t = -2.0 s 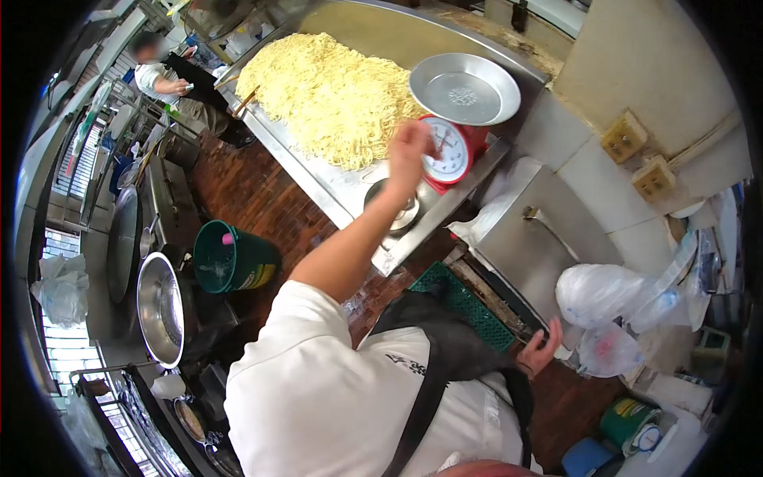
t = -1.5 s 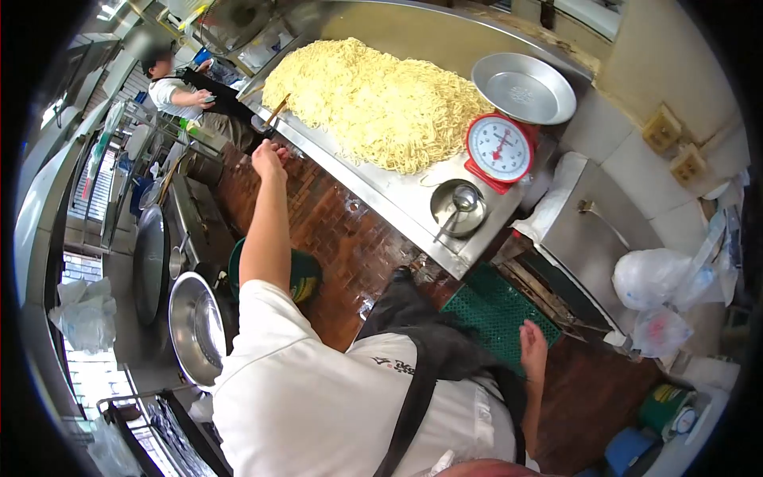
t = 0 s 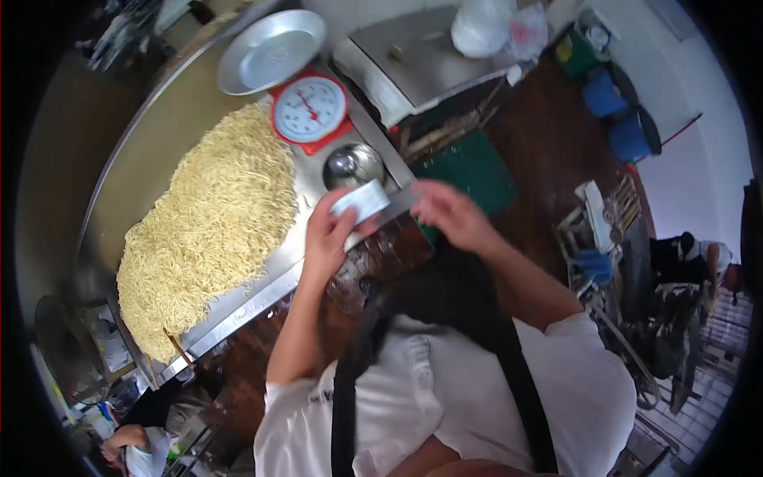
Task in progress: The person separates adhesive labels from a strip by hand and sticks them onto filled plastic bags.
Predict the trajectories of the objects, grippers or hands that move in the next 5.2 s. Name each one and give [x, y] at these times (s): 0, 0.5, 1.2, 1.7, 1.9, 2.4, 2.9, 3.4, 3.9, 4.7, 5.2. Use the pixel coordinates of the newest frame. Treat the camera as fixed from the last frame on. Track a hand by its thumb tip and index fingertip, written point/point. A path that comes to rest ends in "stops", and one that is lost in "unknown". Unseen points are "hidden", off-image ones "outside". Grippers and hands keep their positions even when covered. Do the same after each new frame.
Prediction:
small folded piece of printed labels: [360, 200] [554, 71] outside outside outside outside outside outside outside hidden hidden
translucent plastic bag: [482, 26] [482, 26] [482, 26] [482, 26] [482, 26] [482, 26] [482, 26] [482, 26] [482, 26] [474, 24] [486, 6]
left hand: [352, 207]/[350, 187] [554, 75]/[540, 61] outside outside outside outside outside outside outside [482, 45]/[461, 31] outside
right hand: [424, 209]/[415, 189] [564, 78]/[558, 70] [540, 5]/[538, 1] outside outside outside outside outside outside [491, 29]/[488, 10] [559, 4]/[555, 1]

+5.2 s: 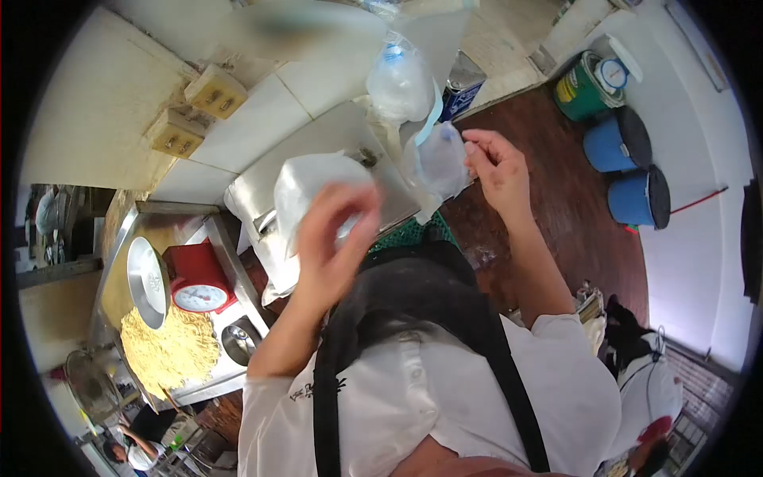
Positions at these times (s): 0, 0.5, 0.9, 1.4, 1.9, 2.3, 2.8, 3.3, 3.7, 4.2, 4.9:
long label strip with blue backing: [427, 119] [414, 112] [447, 94] [428, 113] [403, 148] [403, 153] [432, 134] [410, 116] [371, 49] stops
translucent plastic bag: [312, 193] [312, 193] [312, 193] [312, 193] [312, 193] [312, 193] [312, 193] [312, 193] [312, 193] [303, 173] [523, 145]
small white printed label: hidden hidden hidden hidden hidden hidden [424, 188] [506, 132] [498, 132] hidden hidden
left hand: [373, 225]/[369, 191] [413, 140]/[410, 136] [454, 165]/[448, 152] [422, 198]/[418, 178] [393, 215]/[394, 198] [393, 214]/[394, 200] [409, 210]/[413, 194] [387, 130]/[376, 114] [364, 176]/[328, 147] [215, 223]/[211, 218] [395, 152]/[411, 148]
right hand: [469, 148]/[466, 135] [505, 144]/[503, 124] [460, 161]/[460, 127] [456, 179]/[481, 147] [398, 215]/[407, 190] [410, 198]/[413, 189] [435, 191]/[434, 189] [522, 130]/[518, 130] [512, 126]/[508, 127] [420, 156]/[407, 156] [496, 146]/[479, 142]

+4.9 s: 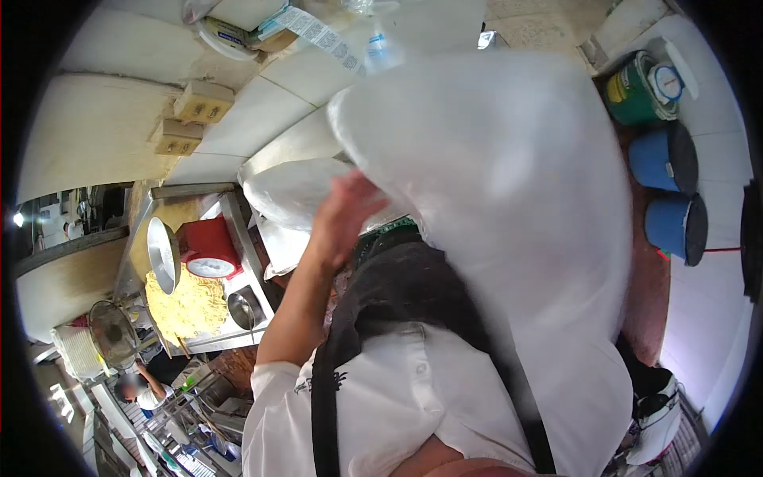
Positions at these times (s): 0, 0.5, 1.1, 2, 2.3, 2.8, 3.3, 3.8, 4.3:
translucent plastic bag: [495, 179] [483, 170] [425, 176] [428, 168] [432, 166] [422, 174] stops
translucent plastic bag: [292, 193] [292, 193] [292, 193] [292, 193] [292, 193] [300, 201] [293, 231] [299, 226] [293, 220]
small white printed label: hidden hidden hidden [453, 131] [462, 126] [473, 148] [401, 162] [345, 176] [303, 188]
left hand: [335, 182]/[368, 169] [386, 125]/[408, 114] [426, 146]/[436, 137] [436, 192]/[418, 166] [433, 194]/[409, 177] [266, 205]/[264, 182] [285, 214]/[263, 194] [278, 204]/[259, 203] [275, 196]/[260, 199]
right hand: [437, 190]/[417, 183] [493, 155]/[479, 143] [467, 150]/[463, 151] [457, 133]/[450, 133] [467, 133]/[460, 131] [472, 146]/[465, 145] [344, 202]/[347, 202] [325, 201]/[325, 201] [315, 213]/[318, 183]

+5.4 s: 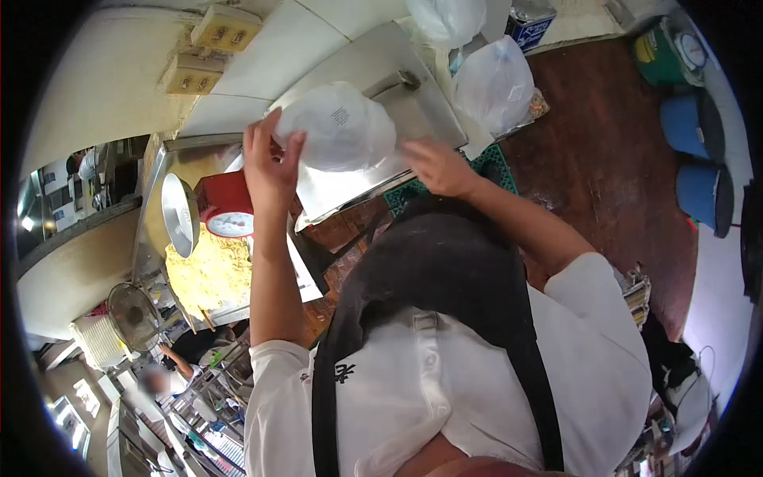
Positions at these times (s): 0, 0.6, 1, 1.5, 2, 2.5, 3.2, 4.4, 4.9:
long label strip with blue backing: outside outside outside outside outside outside [378, 46] [360, 58] [369, 50]
translucent plastic bag: [336, 126] [291, 144] [542, 78] [507, 86] [515, 72] [494, 79] stops
small white printed label: [340, 117] [277, 148] hidden hidden hidden hidden hidden hidden hidden
small white printed label: hidden hidden hidden hidden hidden hidden hidden [376, 136] [450, 69]
left hand: [300, 129]/[285, 118] [158, 288]/[169, 241] [421, 52]/[448, 49] [463, 75]/[461, 79] [475, 105]/[467, 63] [471, 108]/[464, 89] [399, 71]/[405, 74] [373, 158]/[372, 144] [373, 126]/[353, 97]
right hand: [413, 175]/[405, 155] [382, 109]/[358, 105] [548, 67]/[520, 50] [511, 91]/[515, 77] [536, 91]/[531, 73] [518, 102]/[509, 74] [465, 123]/[456, 89] [387, 145]/[393, 140] [465, 72]/[469, 69]

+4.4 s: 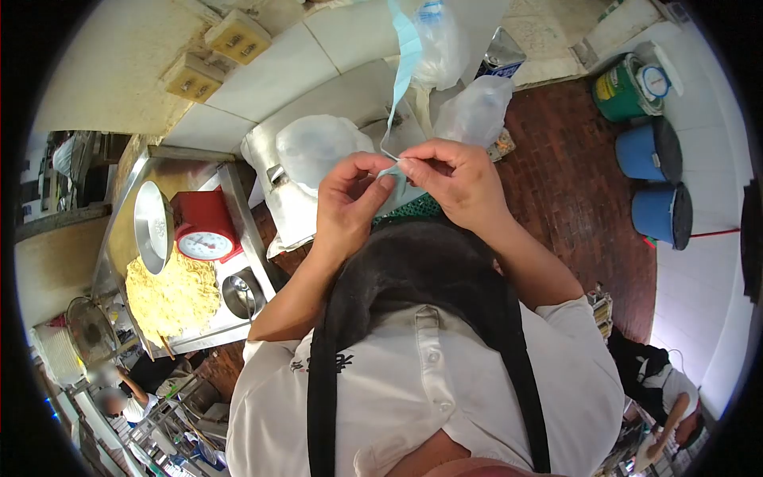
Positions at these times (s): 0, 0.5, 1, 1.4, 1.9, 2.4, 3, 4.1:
translucent plastic bag: [320, 149] [320, 149] [319, 156] [313, 153] [321, 150] [281, 121] [472, 130] [456, 124]
small white printed label: [395, 159] [453, 109] hidden hidden hidden [249, 132] [433, 110] hidden
left hand: [390, 178]/[391, 165] [383, 152]/[372, 123] [293, 133]/[286, 134] [281, 130]/[276, 134] [291, 115]/[282, 117] [156, 192]/[156, 179] [371, 144]/[369, 136] [439, 110]/[446, 109]
right hand: [406, 167]/[407, 164] [465, 112]/[468, 111] [345, 156]/[347, 146] [329, 182]/[315, 144] [365, 183]/[353, 150] [376, 147]/[372, 127] [575, 113]/[516, 96] [490, 115]/[482, 115]

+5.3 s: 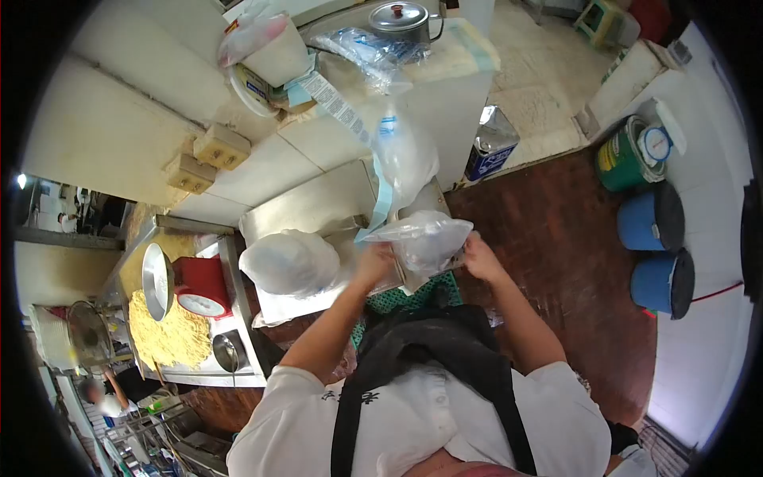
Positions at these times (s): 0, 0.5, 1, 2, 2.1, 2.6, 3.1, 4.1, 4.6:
long label strip with blue backing: [352, 123] [341, 136] [329, 187] [221, 315] [228, 321] [204, 289] [216, 291] [214, 336] [214, 336]
small white printed label: hidden hidden hidden hidden hidden hidden [290, 289] [293, 280] [275, 294]
left hand: [390, 255]/[387, 242] [354, 154]/[354, 161] [296, 196]/[313, 178] [268, 294]/[276, 286] [272, 291]/[278, 284] [279, 303]/[284, 293] [289, 305]/[288, 291] [254, 285]/[240, 265] [238, 276]/[226, 270]
right hand: [459, 252]/[454, 228] [453, 210]/[442, 181] [344, 211]/[347, 203] [272, 302]/[262, 290] [272, 300]/[266, 286] [279, 300]/[278, 292] [291, 291]/[297, 286] [296, 281]/[301, 277] [277, 292]/[281, 289]

